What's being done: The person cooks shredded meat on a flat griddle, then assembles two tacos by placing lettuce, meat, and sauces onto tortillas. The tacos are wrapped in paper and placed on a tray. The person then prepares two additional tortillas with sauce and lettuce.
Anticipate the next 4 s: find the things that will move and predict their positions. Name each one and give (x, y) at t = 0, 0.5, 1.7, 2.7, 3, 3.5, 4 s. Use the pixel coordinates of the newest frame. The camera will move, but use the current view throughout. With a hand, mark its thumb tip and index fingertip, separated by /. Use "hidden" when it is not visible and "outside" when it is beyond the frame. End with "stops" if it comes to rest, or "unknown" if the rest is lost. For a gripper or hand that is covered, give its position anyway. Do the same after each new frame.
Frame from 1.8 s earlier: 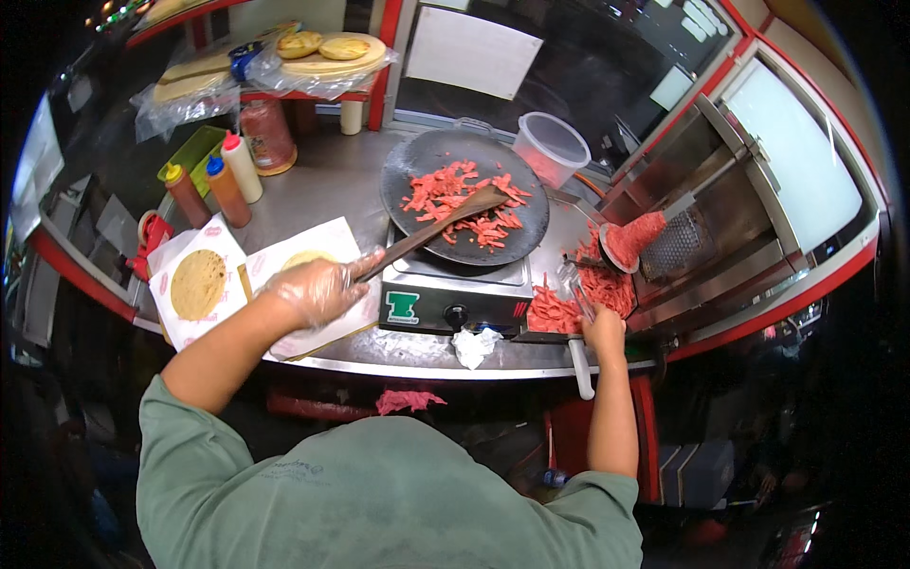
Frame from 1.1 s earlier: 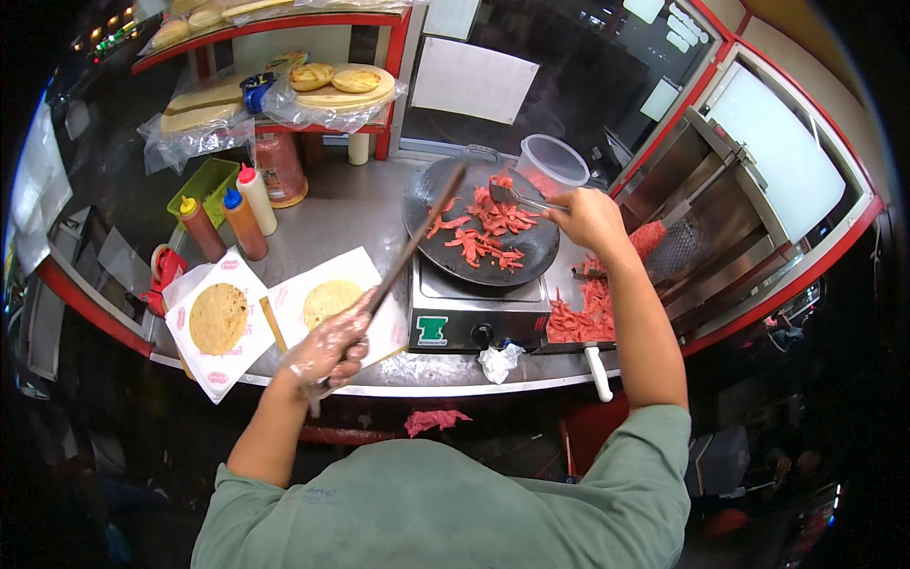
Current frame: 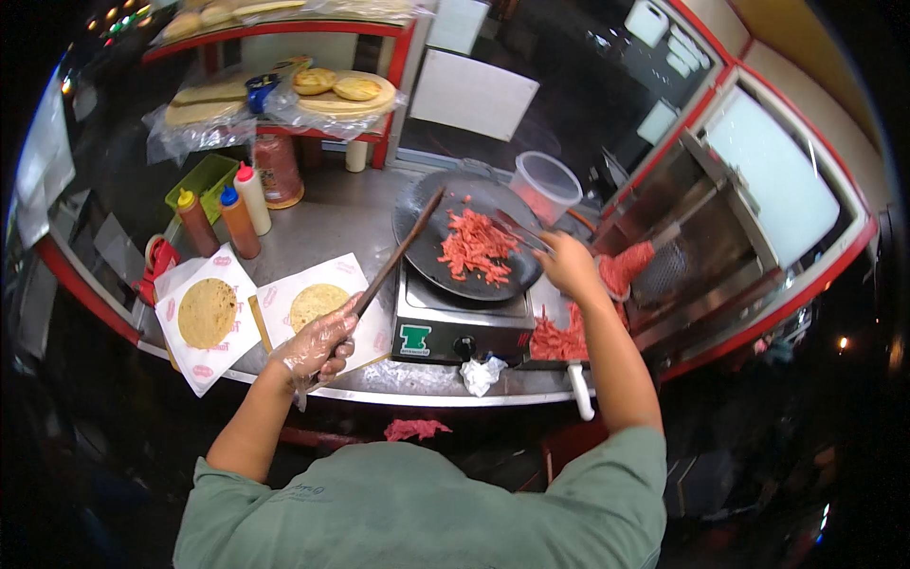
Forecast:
long wooden spatula: (397, 253) (387, 253) (413, 287) (473, 299) (549, 336) (561, 315) (561, 315)
metal tongs: (523, 233) (517, 219) (511, 256) (587, 321) (595, 324) stops
left hand: (355, 319)/(359, 297) (341, 310)/(352, 290) (372, 352)/(380, 330) (438, 407)/(423, 355) (553, 365)/(545, 349) (567, 379)/(544, 358) (494, 462)/(466, 449)
right hand: (537, 251)/(540, 240) (536, 245)/(545, 226) (522, 281)/(536, 268) (588, 340)/(602, 333) (600, 340)/(614, 332) (503, 449)/(495, 449) (511, 497)/(504, 496)

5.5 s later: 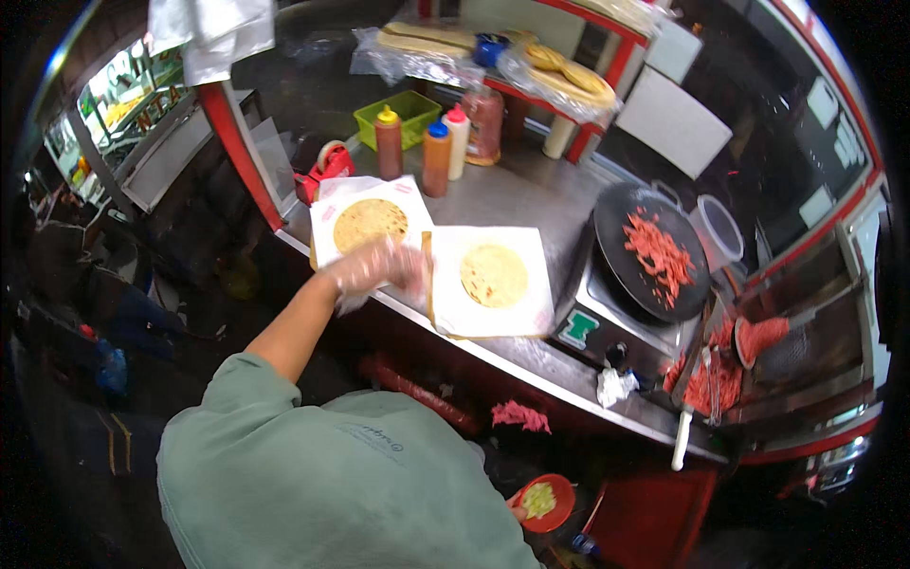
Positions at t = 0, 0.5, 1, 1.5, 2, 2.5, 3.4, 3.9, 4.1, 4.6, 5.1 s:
red plastic bowl: (546, 502) (565, 511) (550, 520) (544, 523) (592, 527) (594, 524) hidden hidden hidden hidden hidden
green plastic lettuce basket: (397, 118) (397, 118) (405, 130) (368, 138) (502, 472) (549, 488) (495, 466) (538, 499) (572, 490) (368, 205) (390, 122)
left hand: (423, 255)/(432, 262) (418, 177)/(413, 165) (384, 114)/(384, 110) (331, 127)/(328, 124) (507, 443)/(520, 431) (566, 481)/(570, 468) (496, 450)/(504, 446) (546, 485)/(557, 475) (560, 459)/(568, 446) (309, 227)/(302, 226) (310, 330)/(311, 337)
right hand: (545, 498)/(545, 490) (549, 497)/(549, 489) (538, 515)/(540, 508) (526, 526)/(529, 518) (558, 542)/(585, 556) (555, 530)/(585, 554) (589, 438)/(587, 439) (584, 497)/(574, 485) (618, 522)/(608, 489) (404, 224)/(396, 216) (369, 123)/(372, 126)

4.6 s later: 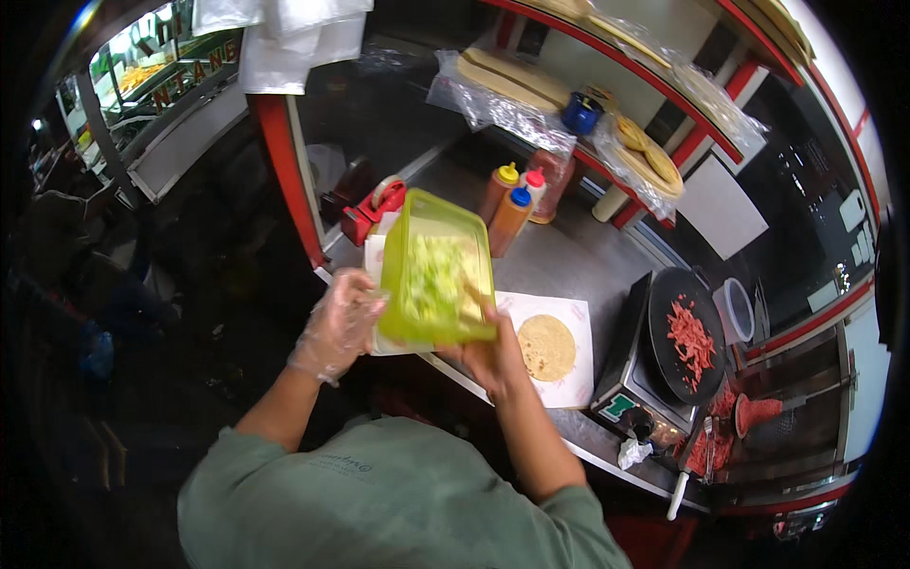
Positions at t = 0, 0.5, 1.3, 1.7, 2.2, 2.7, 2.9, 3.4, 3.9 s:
metal tongs: (710, 447) (710, 447) (710, 447) (710, 447) (710, 447) (710, 447) (710, 447) (707, 435) (710, 426)
green plastic lettuce basket: (438, 270) (452, 153) stops
left hand: (381, 301)/(367, 293) (361, 398)/(355, 398) (440, 435)/(434, 432) (434, 452)/(424, 446) (366, 439)/(368, 432) (382, 431)/(383, 428) (390, 427)/(391, 425) (475, 410)/(474, 406) (474, 427)/(474, 424)
right hand: (485, 306)/(464, 284) (436, 164)/(435, 164) (612, 496)/(623, 482) outside outside (613, 532)/(594, 530) (675, 435)/(672, 428) (700, 454)/(701, 453) (706, 449)/(697, 444)

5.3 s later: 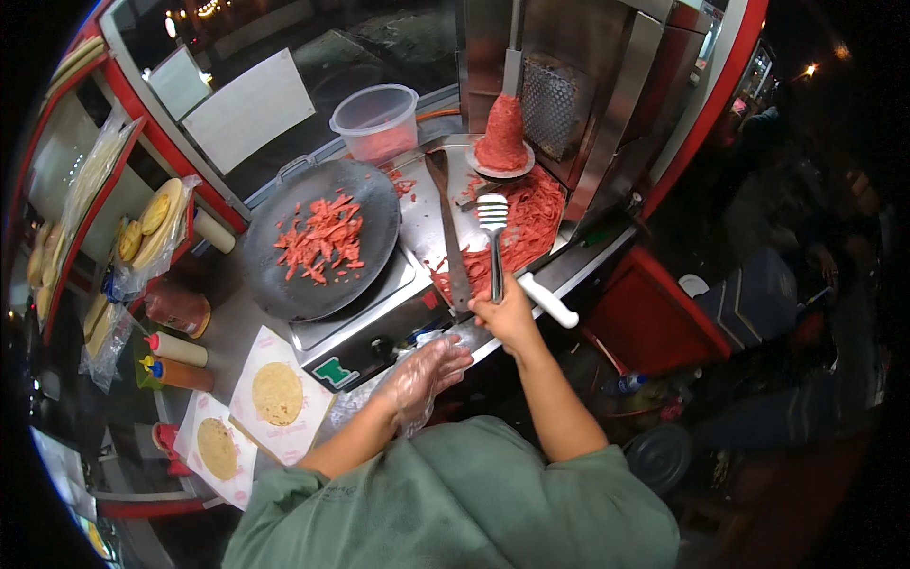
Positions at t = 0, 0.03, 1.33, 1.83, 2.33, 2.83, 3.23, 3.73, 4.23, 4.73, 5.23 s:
long wooden spatula: (449, 232) (449, 232) (251, 311) (304, 304) (329, 281) (297, 295) (375, 266) (387, 269) (354, 280) (412, 242) (462, 217)
metal tongs: (495, 249) (506, 247) (376, 234) (346, 192) (371, 232) (442, 207) (408, 198) (407, 193) (463, 193) (455, 193) (491, 189)
portion of shredded red meat: (321, 238) (321, 238) (321, 238) (326, 225) (350, 208) (428, 171) (428, 171) (428, 171) (428, 171) (427, 179) (420, 181)
left hand: (437, 341)/(454, 342) (446, 326)/(464, 331) (300, 414)/(279, 379) (313, 409)/(302, 371) (346, 373)/(328, 339) (343, 381)/(315, 364) (403, 372)/(379, 345) (427, 366)/(394, 336) (399, 374)/(367, 351) (440, 346)/(413, 320) (485, 265)/(490, 257)
right hand: (475, 299)/(489, 286) (476, 298)/(490, 287) (410, 231)/(411, 214) (375, 195)/(392, 181) (400, 247)/(400, 225) (440, 232)/(440, 208) (426, 222)/(430, 203) (420, 204)/(421, 189) (464, 218)/(469, 192) (462, 222)/(471, 195) (506, 222)/(509, 195)

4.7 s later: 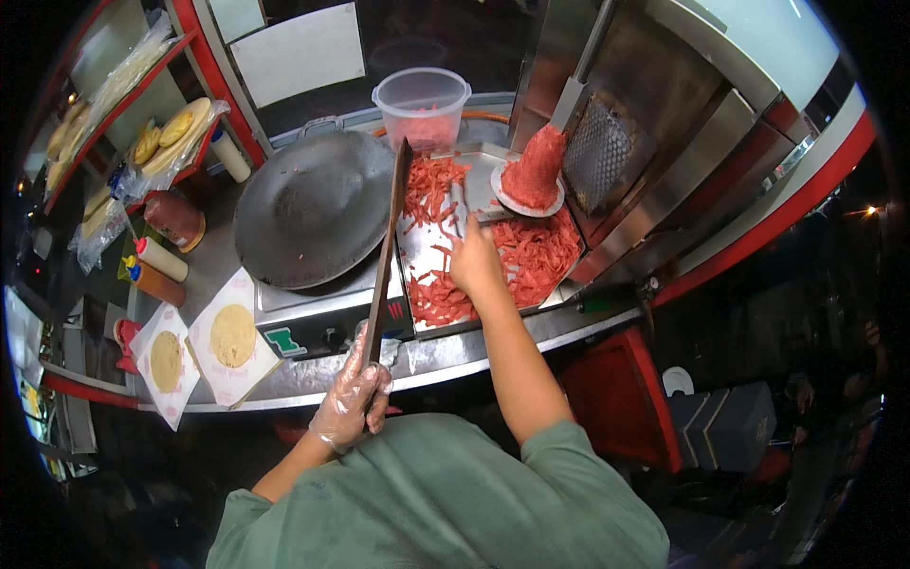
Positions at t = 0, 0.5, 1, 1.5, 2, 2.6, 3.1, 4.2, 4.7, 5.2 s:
long wooden spatula: (387, 253) (446, 244) (434, 281) stops
metal tongs: (461, 211) (498, 221) (492, 246) (256, 339) (290, 371) (270, 336) (179, 357) (279, 324) (274, 351) (280, 348)
handful of shredded lettuce: hidden hidden hidden hidden hidden (131, 295) (162, 362) stops
left hand: (374, 369)/(365, 328) (456, 301)/(468, 291) (220, 368)/(231, 349) (146, 257)/(148, 254) (161, 262)/(158, 260) (138, 289)/(144, 288) (183, 384)/(164, 345) (233, 336)/(234, 322) (131, 269)/(135, 265) (142, 258)/(142, 257)
right hand: (458, 242)/(479, 218) (499, 261)/(512, 234) (483, 312)/(504, 273) (264, 382)/(270, 350) (284, 406)/(298, 381) (278, 377)/(284, 348) (194, 368)/(189, 347) (280, 355)/(293, 336) (281, 382)/(284, 359) (282, 377)/(286, 357)

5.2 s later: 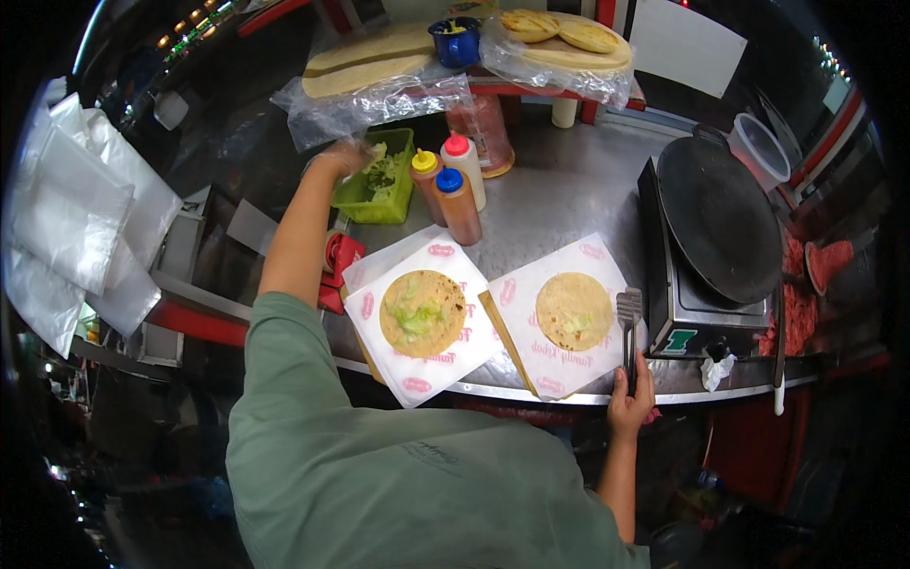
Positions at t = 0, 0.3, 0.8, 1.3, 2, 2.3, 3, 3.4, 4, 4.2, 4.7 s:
metal tongs: (630, 339) (616, 336) (607, 325) (609, 345) (629, 336) (604, 326) (566, 319) (579, 331) (606, 316) (587, 310) (501, 305)
handful of shredded lettuce: (373, 154) (390, 181) (569, 313) (578, 309) (578, 309) (578, 309) (578, 309) (576, 308) (579, 308) (572, 309) (577, 316)
handful of shredded lettuce: hidden hidden hidden hidden (376, 166) (361, 164) (557, 311) stops
left hand: (372, 160)/(365, 158) (387, 186)/(388, 184) (550, 314)/(560, 290) (541, 320)/(540, 288) (372, 172)/(367, 162) (365, 174)/(355, 166) (495, 263)/(493, 265) (427, 295)/(418, 279) (525, 287)/(522, 285) (450, 278)/(445, 274) (416, 305)/(418, 289)
right hand: (620, 370)/(637, 351) (616, 370)/(627, 349) (614, 362)/(625, 338) (615, 380)/(627, 356) (624, 370)/(638, 352) (609, 360)/(622, 340) (572, 349)/(577, 328) (593, 366)/(603, 333) (610, 352)/(622, 327) (602, 343)/(607, 319) (525, 349)/(522, 323)

